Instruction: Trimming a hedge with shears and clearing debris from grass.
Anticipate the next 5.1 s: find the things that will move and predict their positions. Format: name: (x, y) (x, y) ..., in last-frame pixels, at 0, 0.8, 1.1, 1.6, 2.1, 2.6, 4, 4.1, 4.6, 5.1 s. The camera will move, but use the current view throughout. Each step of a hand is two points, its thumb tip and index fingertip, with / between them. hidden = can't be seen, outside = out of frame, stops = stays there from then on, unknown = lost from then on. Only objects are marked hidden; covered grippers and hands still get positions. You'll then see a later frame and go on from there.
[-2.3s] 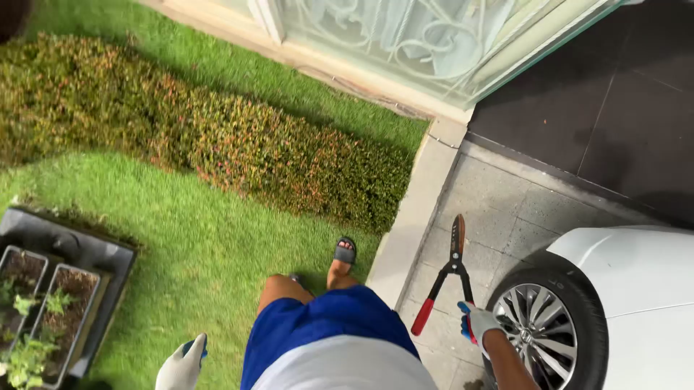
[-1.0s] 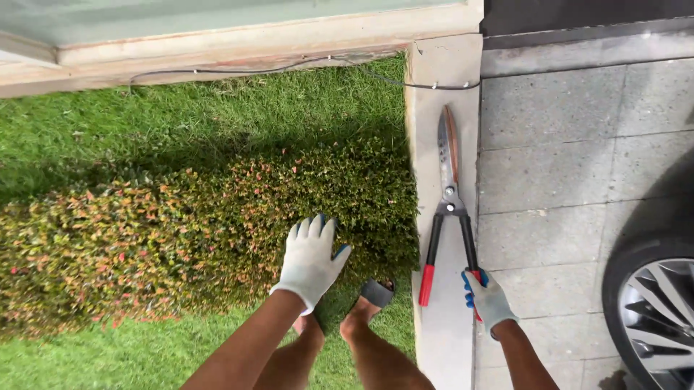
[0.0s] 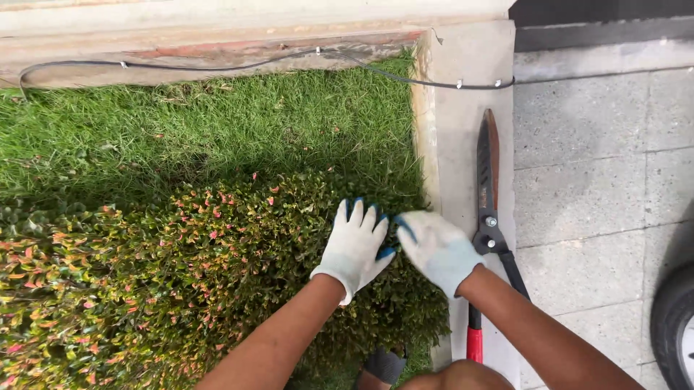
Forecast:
right hand: (401, 230)/(406, 213) (405, 176)/(400, 144) (392, 167)/(404, 166) (380, 148)/(386, 165) (382, 126)/(399, 133) (391, 153)/(403, 151) (365, 128)/(375, 119) (367, 120)/(376, 126) (377, 127)/(398, 120) (367, 125)/(373, 139)

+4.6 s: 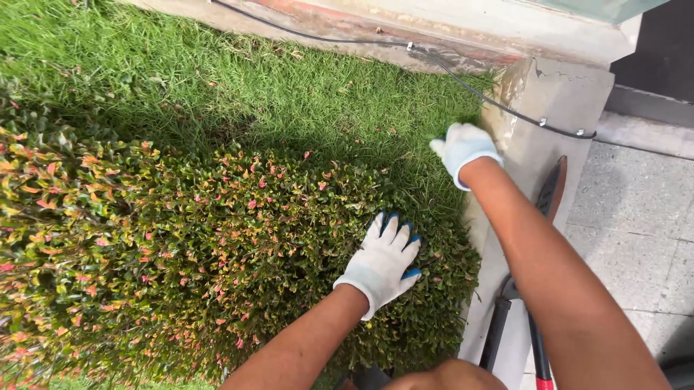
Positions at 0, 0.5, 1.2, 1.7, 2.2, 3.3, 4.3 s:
thin wisp of grass: hidden (417, 150) (277, 160) (245, 147) (240, 134) hidden hidden
left hand: (417, 277)/(414, 239) (421, 278)/(417, 240) (199, 185)/(247, 191) (170, 154)/(223, 160) (175, 215)/(171, 224) unknown
right hand: (432, 141)/(454, 140) (426, 137)/(426, 152) (269, 171)/(288, 184) (250, 163)/(251, 189) (246, 153)/(249, 179) unknown

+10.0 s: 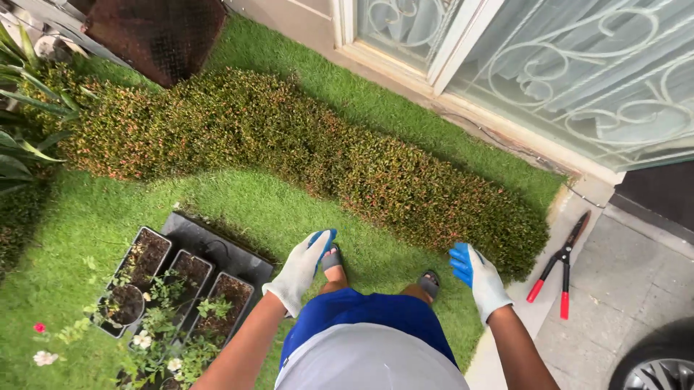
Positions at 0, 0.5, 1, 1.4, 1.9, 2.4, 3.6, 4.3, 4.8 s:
left hand: (326, 236)/(334, 235) (284, 246)/(277, 250) (319, 232)/(309, 237) (330, 234)/(321, 238) (353, 231)/(342, 235) (367, 231)/(354, 234) (380, 221)/(366, 228) (331, 192)/(326, 198) (219, 145)/(220, 155)
right hand: (471, 248)/(458, 245) (453, 254)/(441, 253) (469, 246)/(454, 246) (478, 248)/(464, 248) (493, 250)/(476, 249) (500, 250)/(482, 249) (499, 238)/(483, 240) (466, 213)/(452, 216) (363, 170)/(358, 177)

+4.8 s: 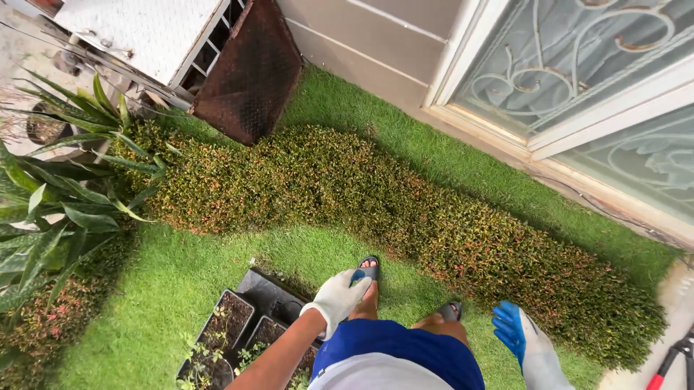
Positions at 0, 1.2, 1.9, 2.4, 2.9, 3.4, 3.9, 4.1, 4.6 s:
left hand: (369, 280)/(361, 281) (350, 254)/(344, 258) (305, 245)/(308, 245) (192, 181)/(198, 182) (218, 123)/(212, 127) (308, 97)/(297, 101) (320, 100)/(309, 100) (317, 95)/(306, 95) (318, 104)/(308, 104)
right hand: (524, 311)/(506, 305) (485, 268)/(473, 269) (418, 218)/(409, 223) (285, 138)/(290, 143) (294, 66)/(300, 70) (314, 76)/(319, 75) (313, 89)/(318, 86) (310, 89)/(313, 84) (307, 93)/(310, 90)

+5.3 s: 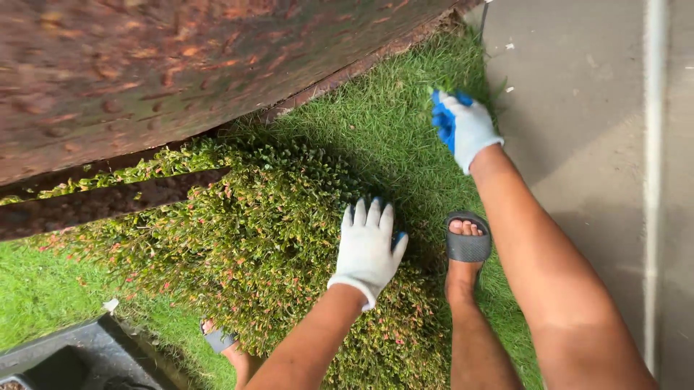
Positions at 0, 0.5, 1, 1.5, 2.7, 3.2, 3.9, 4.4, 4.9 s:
small leafy green weed: (436, 93) (279, 253) hidden hidden hidden hidden hidden hidden hidden
long green grass blades: (498, 92) (498, 92) (498, 92) (498, 92) (501, 131) (482, 138) (399, 223) outside outside
left hand: (405, 238)/(386, 202) outside/(365, 366) outside (425, 309)/(407, 275) (437, 288)/(415, 259) (434, 285)/(413, 257) (428, 373)/(408, 337) unknown
right hand: (440, 95)/(436, 98) (279, 253)/(280, 255) (152, 344)/(171, 307) (472, 153)/(476, 149) (477, 126)/(476, 129) (479, 139)/(469, 144) (373, 233)/(366, 238) (70, 375)/(91, 377) outside

